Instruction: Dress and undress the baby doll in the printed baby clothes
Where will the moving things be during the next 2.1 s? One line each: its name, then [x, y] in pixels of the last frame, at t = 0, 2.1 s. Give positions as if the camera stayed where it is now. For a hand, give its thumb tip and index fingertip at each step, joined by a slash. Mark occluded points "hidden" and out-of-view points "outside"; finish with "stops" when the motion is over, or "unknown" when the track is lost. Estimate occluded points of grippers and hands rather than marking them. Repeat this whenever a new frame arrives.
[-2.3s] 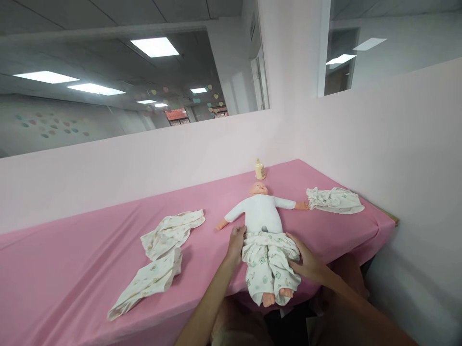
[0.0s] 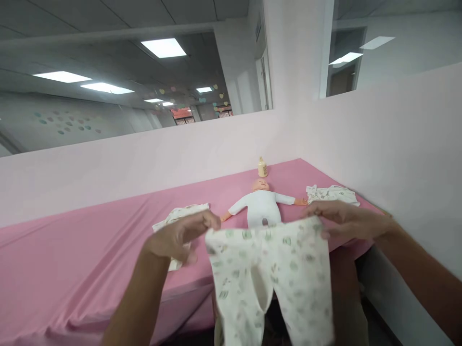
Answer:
green-printed white baby pants: [273, 269] [271, 249]
left hand: [201, 263]/[213, 239] [275, 211]/[273, 216]
right hand: [321, 237]/[302, 223] [281, 232]/[269, 208]

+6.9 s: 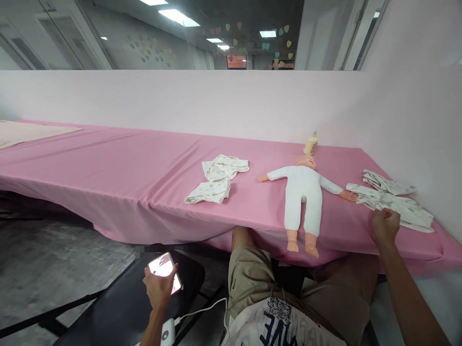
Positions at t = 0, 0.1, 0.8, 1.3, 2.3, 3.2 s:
smartphone: [165, 272] [166, 272] [161, 292] [158, 299] [160, 287] hidden
left hand: [177, 262]/[156, 267] [179, 263]/[157, 268] [171, 274]/[146, 289] [164, 281]/[144, 295] [217, 198]/[215, 191] [223, 217]/[206, 208]

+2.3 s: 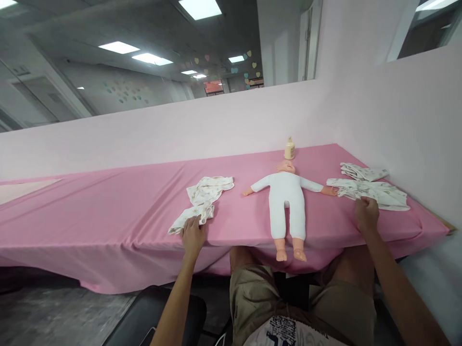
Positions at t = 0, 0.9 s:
left hand: [203, 223]/[201, 216] [211, 242]/[194, 236]
right hand: [357, 201]/[360, 197] [334, 246]/[356, 241]

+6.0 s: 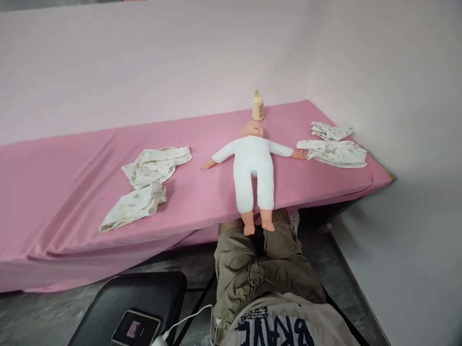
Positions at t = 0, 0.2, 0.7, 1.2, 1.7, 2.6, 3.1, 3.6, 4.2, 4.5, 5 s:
white printed baby shirt: [154, 164] [154, 164] [154, 164] [154, 164] [155, 165] [162, 130] [167, 197] [213, 195] [186, 204] [189, 240] [214, 250]

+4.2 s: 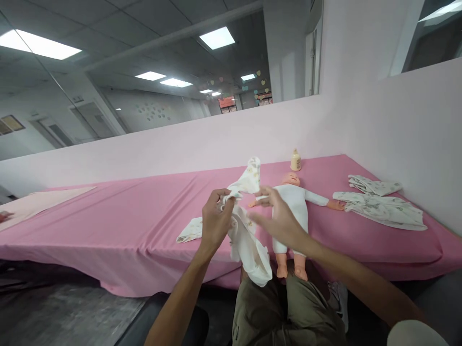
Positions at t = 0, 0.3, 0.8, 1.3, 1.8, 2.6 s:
white printed baby shirt: [247, 226] [245, 252] [258, 268] [249, 267] [246, 242] [242, 211]
left hand: [233, 197]/[231, 196] [227, 203]/[224, 202] [225, 231]/[227, 235] [204, 236]/[212, 234] [201, 215]/[206, 216] [259, 195]/[263, 192]
right hand: [249, 213]/[257, 187] [253, 241]/[260, 251] [266, 228]/[266, 235] [284, 234]/[302, 237] [274, 195]/[290, 199] [282, 189]/[282, 191]

